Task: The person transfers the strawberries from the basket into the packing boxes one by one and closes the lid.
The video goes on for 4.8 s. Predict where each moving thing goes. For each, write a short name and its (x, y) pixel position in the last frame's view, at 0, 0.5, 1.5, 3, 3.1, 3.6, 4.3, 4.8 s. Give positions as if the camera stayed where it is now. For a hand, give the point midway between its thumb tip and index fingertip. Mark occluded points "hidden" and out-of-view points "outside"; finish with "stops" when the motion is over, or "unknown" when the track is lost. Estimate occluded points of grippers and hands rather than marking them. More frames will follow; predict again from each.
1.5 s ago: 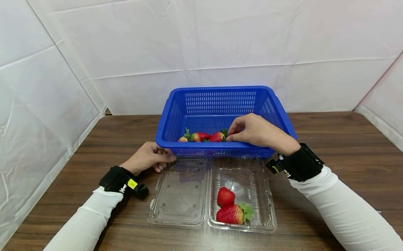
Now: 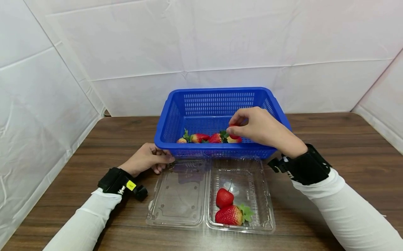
red strawberry with green leaves: (234, 131) (235, 128) (232, 128) (225, 144) (225, 144) (224, 154) (224, 165) (225, 169)
right hand: (230, 130) (231, 126) (229, 126) (221, 144) (220, 146) (219, 157) (221, 169) (220, 174)

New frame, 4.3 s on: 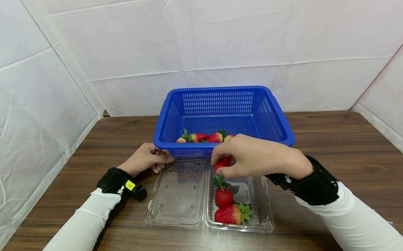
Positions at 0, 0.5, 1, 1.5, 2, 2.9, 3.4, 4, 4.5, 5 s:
red strawberry with green leaves: (223, 165) (224, 168) (222, 172) (222, 174) (223, 177) (222, 178) stops
right hand: (220, 169) (219, 173) (218, 176) (219, 178) (221, 182) (218, 180) (215, 172) (210, 158) (215, 145) (221, 137)

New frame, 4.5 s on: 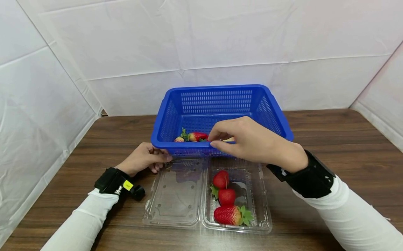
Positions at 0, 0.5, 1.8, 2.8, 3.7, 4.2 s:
right hand: (213, 144) (219, 136) (228, 134) (229, 135) (230, 138) (228, 139)

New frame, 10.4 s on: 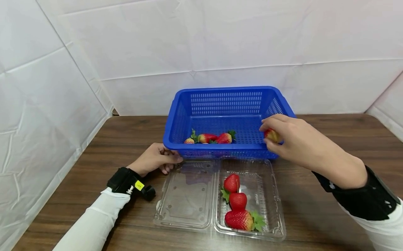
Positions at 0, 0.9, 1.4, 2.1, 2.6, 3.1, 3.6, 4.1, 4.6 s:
red and yellow strawberry: (272, 136) (269, 151) (263, 161) (256, 170) (255, 178) (256, 189) (253, 199) (253, 204) (252, 206)
right hand: (262, 136) (259, 152) (253, 164) (247, 173) (248, 181) (250, 192) (250, 201) (254, 204) (254, 207)

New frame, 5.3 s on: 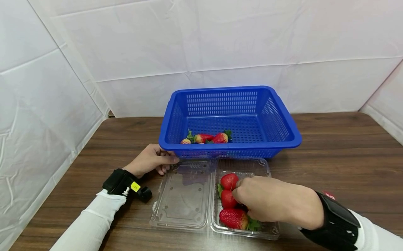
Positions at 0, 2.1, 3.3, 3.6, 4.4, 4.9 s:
right hand: (249, 207) (243, 200) (231, 160) (234, 145) (240, 138) (239, 137)

